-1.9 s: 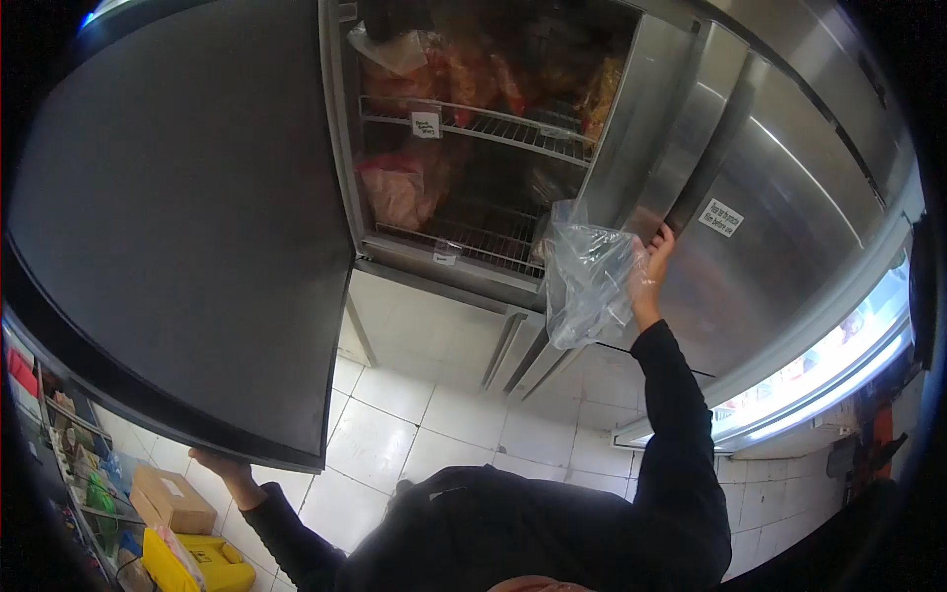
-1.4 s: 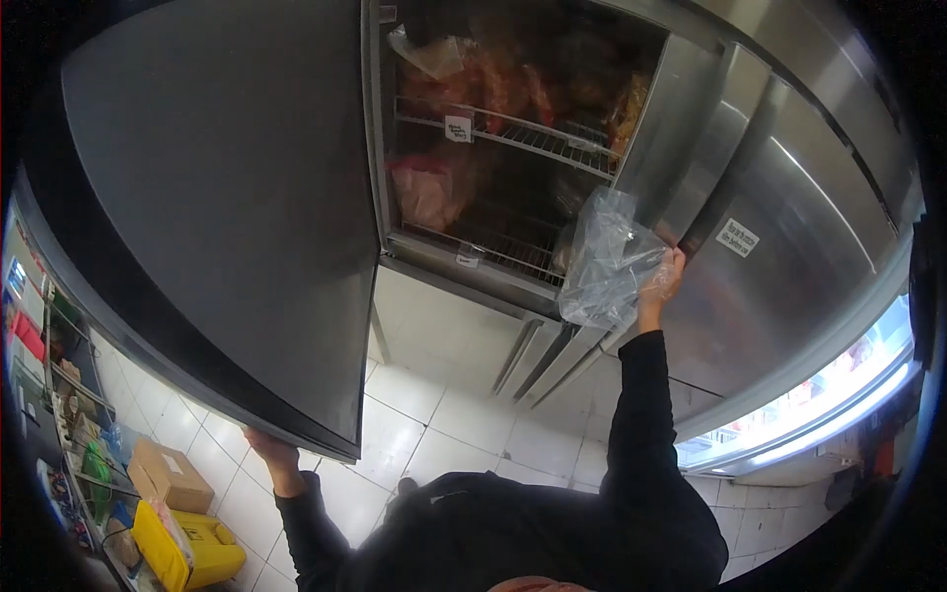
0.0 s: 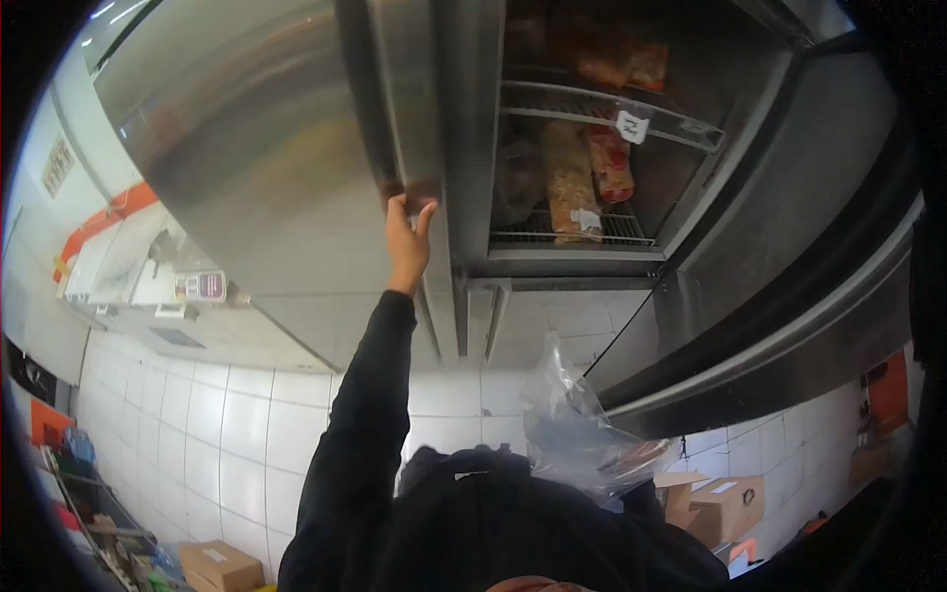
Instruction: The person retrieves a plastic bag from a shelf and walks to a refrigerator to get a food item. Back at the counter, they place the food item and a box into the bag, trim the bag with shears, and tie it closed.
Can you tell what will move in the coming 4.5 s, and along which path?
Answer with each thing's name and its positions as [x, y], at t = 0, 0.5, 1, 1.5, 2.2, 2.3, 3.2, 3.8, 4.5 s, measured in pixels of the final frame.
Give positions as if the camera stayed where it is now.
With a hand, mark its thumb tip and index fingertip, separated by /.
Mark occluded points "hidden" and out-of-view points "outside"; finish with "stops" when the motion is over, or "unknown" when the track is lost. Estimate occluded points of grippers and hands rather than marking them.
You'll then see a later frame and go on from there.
clear plastic carrier bag: [582, 434] [474, 281] [479, 243] [453, 350] [456, 354] [455, 371] [518, 479] [538, 463] [500, 420]
large steel refrigerator door with sticker: [784, 289] [625, 123] [623, 117] [584, 176] stops
small steel refrigerator door: [340, 329] [346, 321] [353, 322] [322, 387] [314, 393] [313, 396] [328, 396] [374, 366] [365, 313]
small steel refrigerator door: [559, 323] [559, 323] [559, 323] [559, 323] [572, 317] [580, 326] [583, 380] [598, 369] [582, 336]
left hand: [433, 206]/[412, 197] [439, 317]/[424, 305] [451, 342]/[427, 327] [358, 481]/[342, 464] [338, 488]/[314, 465] [338, 488]/[315, 469] [375, 468]/[356, 451] [433, 389]/[404, 361] [438, 337]/[423, 309]
right hand: [657, 403]/[655, 381] [519, 204]/[517, 203] [513, 173]/[516, 173] [485, 327]/[488, 312] [486, 322]/[497, 308] [491, 350]/[505, 335] [554, 443]/[557, 427] [554, 446]/[555, 428] [498, 362]/[498, 341]

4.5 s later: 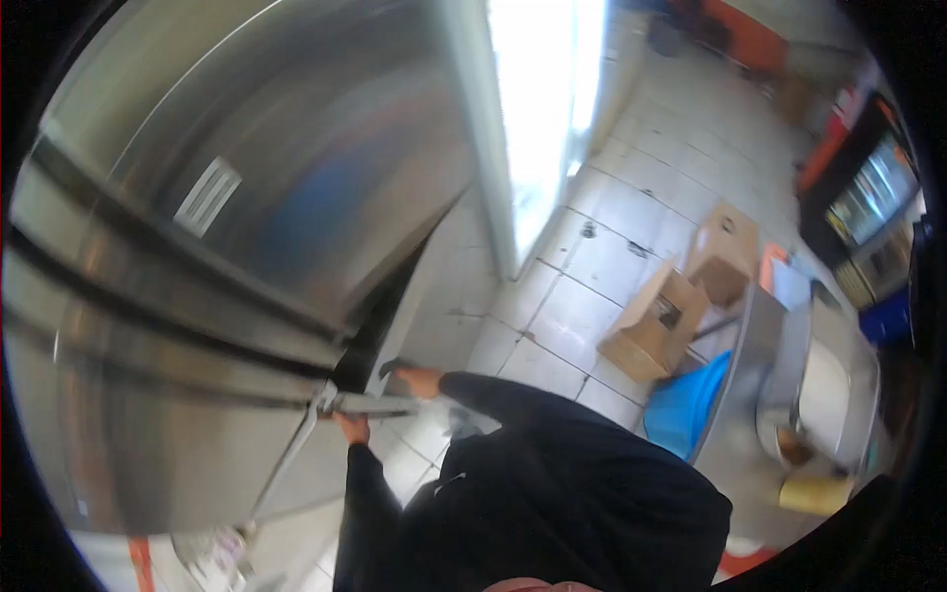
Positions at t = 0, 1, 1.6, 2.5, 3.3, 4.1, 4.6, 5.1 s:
clear plastic carrier bag: [462, 419] [517, 443] outside outside hidden hidden hidden hidden
small steel refrigerator door: [303, 456] hidden [337, 528] hidden hidden hidden hidden hidden
small steel refrigerator door: [444, 296] [440, 326] [440, 326] hidden hidden hidden hidden hidden
left hand: [364, 410]/[335, 404] [461, 444]/[450, 415] [632, 590]/[639, 590] outside unknown
right hand: [409, 386]/[393, 371] [534, 469]/[537, 457] outside outside unknown

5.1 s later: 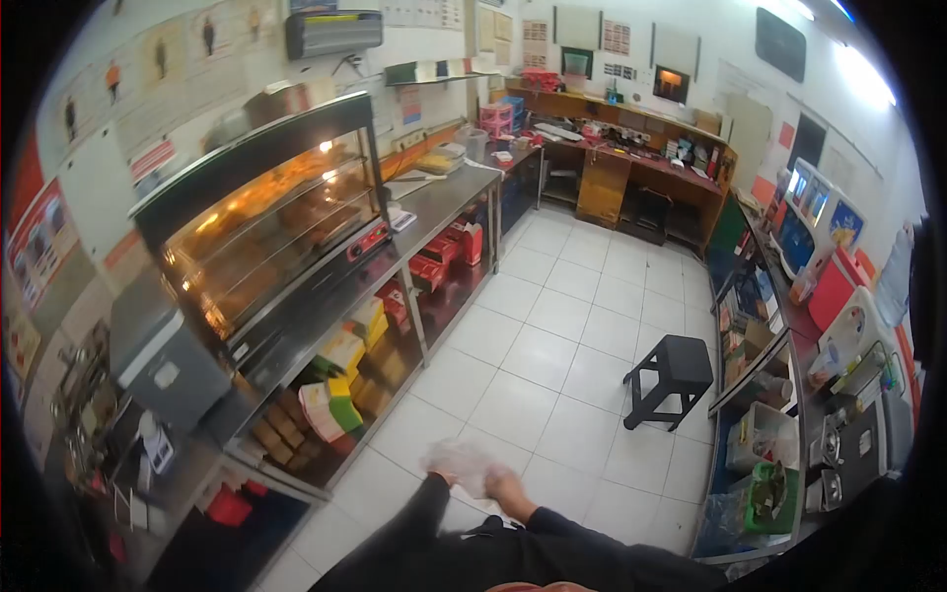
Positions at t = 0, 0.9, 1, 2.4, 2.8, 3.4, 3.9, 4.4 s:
clear plastic carrier bag: [466, 466] [537, 219] [558, 209] [549, 142] [526, 133] stops
orange and blue food box with receipt: hidden hidden hidden [506, 136] [506, 136] [503, 137] [490, 149] [489, 151]
left hand: [463, 467]/[463, 460] [547, 212]/[551, 209] [545, 198]/[549, 193] [536, 146]/[533, 141] [521, 141]/[516, 135] [524, 145]/[518, 142] stops
right hand: [495, 461]/[494, 476] [553, 225]/[560, 213] [575, 211]/[575, 202] [565, 143]/[561, 136] [539, 131]/[533, 130] [510, 135]/[498, 131] [495, 146]/[487, 140] [509, 138]/[497, 135]

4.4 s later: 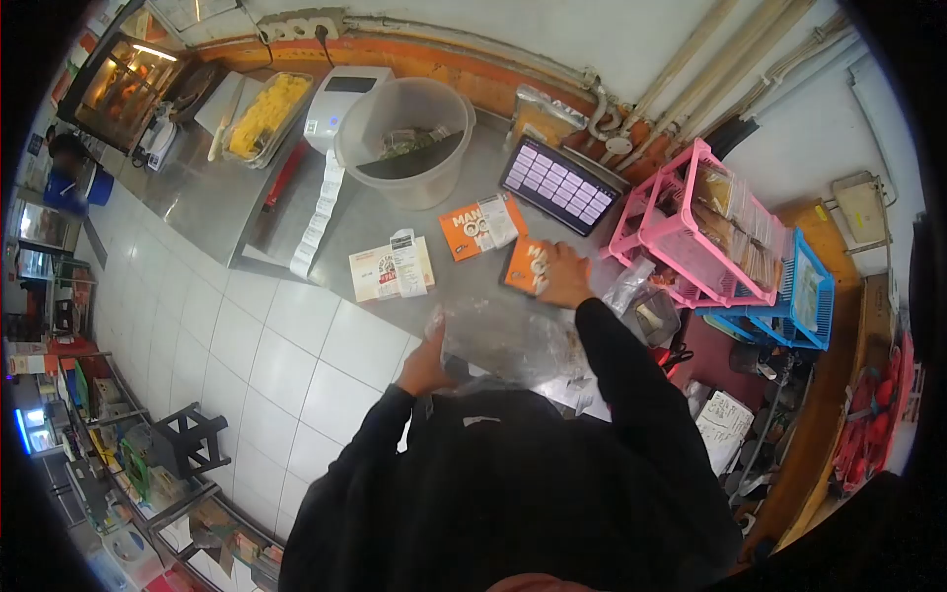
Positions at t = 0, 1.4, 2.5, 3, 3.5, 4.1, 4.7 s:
clear plastic carrier bag: [500, 343] hidden [465, 349] [487, 322] [500, 335] [493, 339] [505, 344]
orange and blue food box with receipt: [482, 226] [482, 226] [487, 300] [489, 325] [494, 327] [494, 327] [507, 329]
orange and blue food box: [536, 268] hidden [437, 334] hidden hidden hidden hidden
left hand: [460, 381]/[440, 311] [453, 340]/[444, 308] [451, 363]/[422, 291] [473, 367]/[449, 299] [472, 373]/[455, 309] [457, 369]/[454, 313] [431, 339]/[440, 251]
right hand: [542, 297]/[548, 242] [413, 337]/[392, 313] [492, 357]/[480, 287] [505, 331]/[483, 295] [556, 347]/[546, 317] [565, 327]/[566, 325] [605, 312]/[598, 281]

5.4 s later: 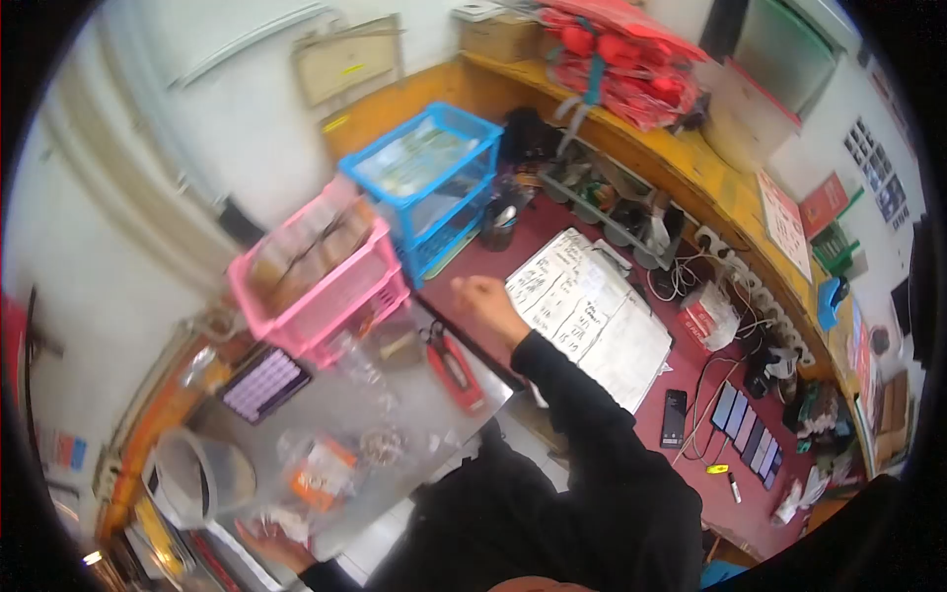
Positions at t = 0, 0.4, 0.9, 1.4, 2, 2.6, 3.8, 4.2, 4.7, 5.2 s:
clear plastic carrier bag: [314, 477] [331, 457] [346, 447] [338, 458] [330, 469] [310, 477] [280, 513] [298, 495] [327, 479] [332, 480]
small crumpled plastic wrapper: hidden [663, 218] [657, 239] [655, 244] [657, 229] [513, 251] hidden hidden hidden hidden
left hand: [245, 527]/[236, 518] [268, 447]/[258, 447] [288, 423]/[274, 427] [288, 439]/[272, 445] [276, 477]/[262, 481] [285, 532]/[269, 518] [263, 572]/[256, 528] [266, 556]/[257, 524] [287, 547]/[273, 529] [295, 541]/[280, 527]
right hand: [457, 284]/[462, 302] [648, 228]/[651, 224] [650, 235]/[651, 236] [679, 240]/[678, 241] [669, 239]/[668, 231] [519, 231]/[510, 234] [358, 531]/[361, 524] [356, 419]/[349, 424] [504, 170]/[509, 166] [522, 130]/[521, 129]

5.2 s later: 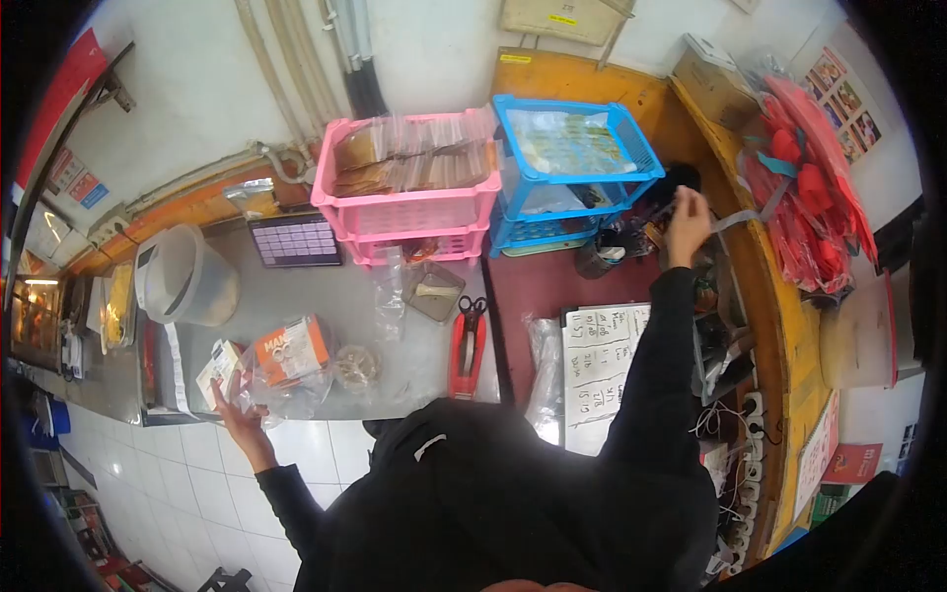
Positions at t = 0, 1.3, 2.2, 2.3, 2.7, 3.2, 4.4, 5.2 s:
clear plastic carrier bag: [289, 370] [207, 401] [226, 386] [228, 385] [202, 383] [234, 385] [246, 383] [155, 323]
orange and blue food box with receipt: [291, 351] [291, 351] [291, 351] [291, 351] [243, 378] [244, 383] [247, 376] [169, 310]
black plastic utensil: [660, 212] [197, 423] hidden hidden hidden hidden hidden hidden
left hand: [217, 400]/[215, 377] [172, 403]/[162, 360] [165, 401]/[161, 363] [164, 400]/[160, 362] [154, 392]/[156, 361] [215, 431]/[189, 362] [208, 386]/[207, 367] [202, 365]/[180, 363]
right hand: [685, 191]/[684, 189] [269, 406]/[262, 389] [258, 418]/[259, 416] [266, 419]/[270, 418] [243, 402]/[262, 388] [277, 402]/[267, 348] [243, 396]/[248, 386] [137, 324]/[119, 296]

